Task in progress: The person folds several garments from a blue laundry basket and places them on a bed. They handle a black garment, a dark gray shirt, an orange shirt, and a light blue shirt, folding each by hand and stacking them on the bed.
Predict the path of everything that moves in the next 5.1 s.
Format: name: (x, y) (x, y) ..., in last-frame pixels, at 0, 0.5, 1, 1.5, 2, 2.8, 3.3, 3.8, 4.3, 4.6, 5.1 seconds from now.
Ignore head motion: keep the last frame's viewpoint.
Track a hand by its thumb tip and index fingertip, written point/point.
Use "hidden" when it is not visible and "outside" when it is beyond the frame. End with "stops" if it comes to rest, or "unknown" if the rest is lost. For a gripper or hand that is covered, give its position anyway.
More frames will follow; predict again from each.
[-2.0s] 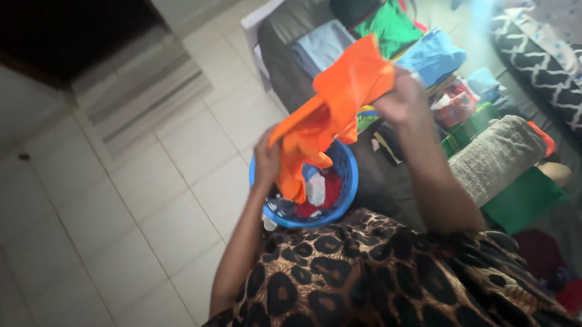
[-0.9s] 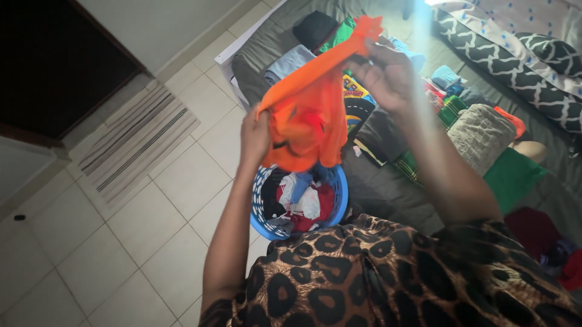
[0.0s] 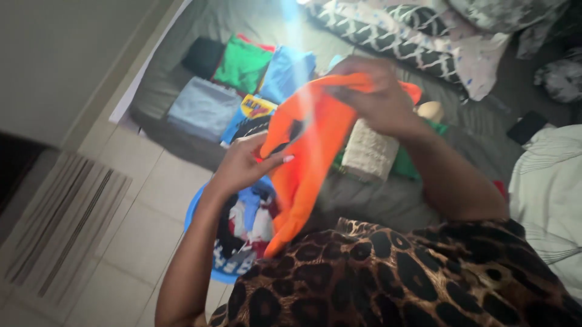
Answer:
orange shirt: (307, 145) (454, 10) (474, 68) (395, 123) (396, 112) (439, 20) outside (428, 52) (435, 39) (432, 41) (454, 11)
left hand: (286, 156)/(283, 139) outside (427, 40)/(402, 49) (391, 113)/(394, 116) (404, 130)/(408, 115) outside outside (412, 23)/(417, 18) (425, 11)/(450, 16) outside outside
right hand: (330, 86)/(329, 82) outside (559, 83)/(573, 93) (409, 130)/(405, 147) (402, 115)/(395, 128) (479, 39)/(479, 41) (501, 20)/(533, 6) (506, 71)/(508, 69) (481, 59)/(472, 80) (469, 60)/(423, 61) (505, 53)/(451, 29)

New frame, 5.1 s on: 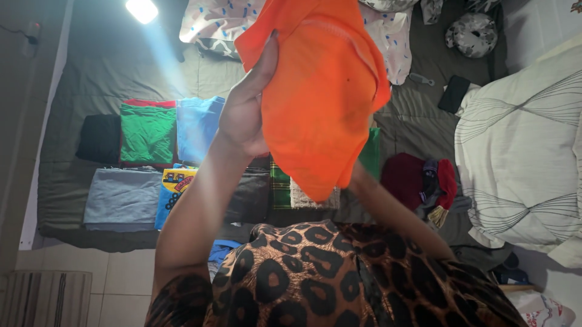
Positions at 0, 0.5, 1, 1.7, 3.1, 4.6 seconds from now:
orange shirt: (316, 95) (284, 105) (282, 104) (286, 100) (321, 153) (312, 153)
left hand: (271, 44)/(312, 28) (214, 36)/(258, 26) (216, 30)/(254, 18) (204, 25)/(246, 5) (261, 89)/(299, 93) (317, 190)/(313, 183)
right hand: (391, 113)/(328, 92) (364, 120)/(352, 126) (353, 133)/(355, 104) (373, 120)/(390, 97) (350, 166)/(351, 154) (333, 202)/(332, 196)

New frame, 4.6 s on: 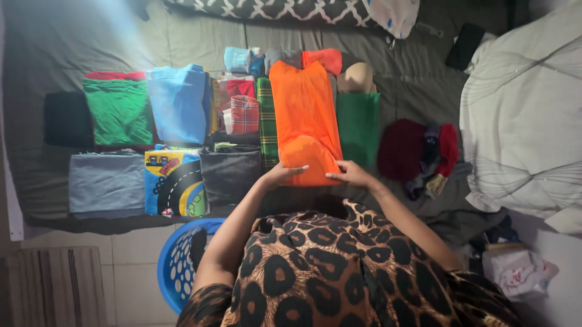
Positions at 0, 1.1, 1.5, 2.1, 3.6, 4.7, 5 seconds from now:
orange shirt: (306, 123) (305, 123) (307, 122) (305, 121) (314, 120) (314, 132) (314, 131)
left hand: (312, 166)/(308, 157) (287, 172)/(276, 158) (299, 187)/(302, 163) (297, 180)/(305, 166) (281, 168)/(299, 155) (295, 133)/(292, 131) (296, 132)/(284, 126)
right hand: (330, 174)/(328, 167) (326, 159)/(329, 152) (328, 164)/(352, 157) (325, 188)/(313, 167) (374, 168)/(355, 152) (330, 126)/(334, 124) (328, 125)/(335, 125)

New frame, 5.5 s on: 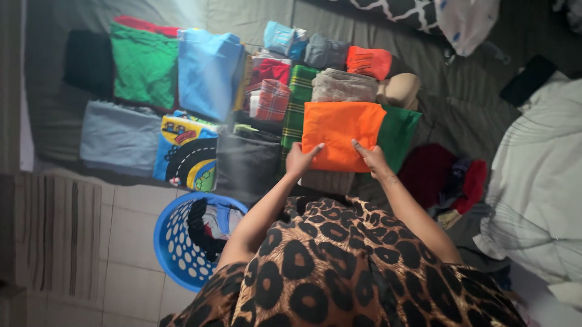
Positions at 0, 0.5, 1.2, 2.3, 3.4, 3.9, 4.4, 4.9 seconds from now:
orange shirt: (340, 135) (336, 147) (266, 154) (219, 79) (202, 71) (211, 72) stops
left hand: (323, 146)/(305, 147) (320, 159)/(316, 151) (241, 168)/(234, 144) (195, 102)/(179, 89) (231, 101)/(202, 86) (162, 167)/(152, 164) (226, 262)/(219, 267) (230, 265)/(232, 264)
right hand: (348, 139)/(360, 152) (346, 152)/(346, 151) (287, 152)/(278, 147) (226, 77)/(234, 81) (197, 66)/(190, 41) (274, 104)/(277, 87) (297, 154)/(292, 146) (269, 195)/(264, 193)

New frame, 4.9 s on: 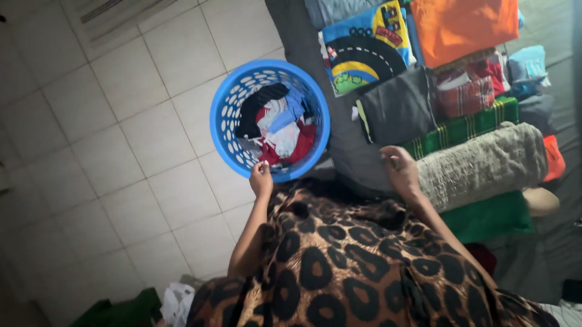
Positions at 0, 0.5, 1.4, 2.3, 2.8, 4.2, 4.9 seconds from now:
light blue shirt: (288, 111) (288, 111) (278, 101) (286, 105) (299, 64) (244, 151) (248, 128)
left hand: (266, 159)/(264, 160) (251, 163)/(252, 157) (241, 154)/(242, 148) (277, 100)/(278, 87) (226, 70)/(209, 41) (254, 81)/(254, 84) (163, 95)/(176, 98)
right hand: (382, 154)/(381, 148) (292, 144)/(296, 137) (285, 134)/(283, 126) (304, 88)/(299, 82) (338, 20)/outside (252, 109)/(258, 44) (332, 62)/(320, 68)

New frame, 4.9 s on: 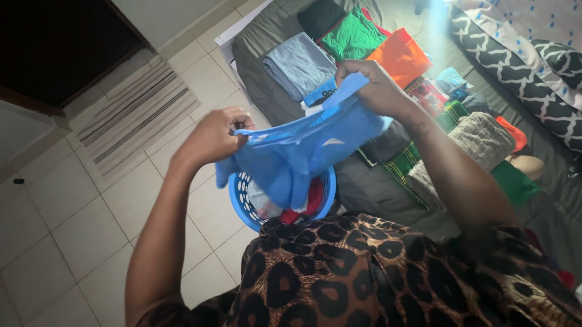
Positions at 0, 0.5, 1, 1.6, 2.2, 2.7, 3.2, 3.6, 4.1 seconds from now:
light blue shirt: (300, 150) (306, 127) (297, 128) (298, 142) (292, 146) (309, 137) (300, 154) (304, 157) (301, 153)
left hand: (243, 136)/(250, 138) (246, 113)/(246, 110) (245, 110)/(239, 108) (251, 149)/(246, 143) (244, 123)/(231, 123) (257, 159)/(248, 157) (285, 123)/(279, 128) (298, 131)/(303, 132) (303, 151)/(294, 135)
right hand: (347, 85)/(341, 90) (350, 98)/(342, 78) (350, 123)/(340, 78) (361, 83)/(362, 95) (345, 109)/(339, 83) (357, 102)/(362, 116) (307, 113)/(319, 111) (307, 136)/(306, 125) (303, 140)/(294, 124)

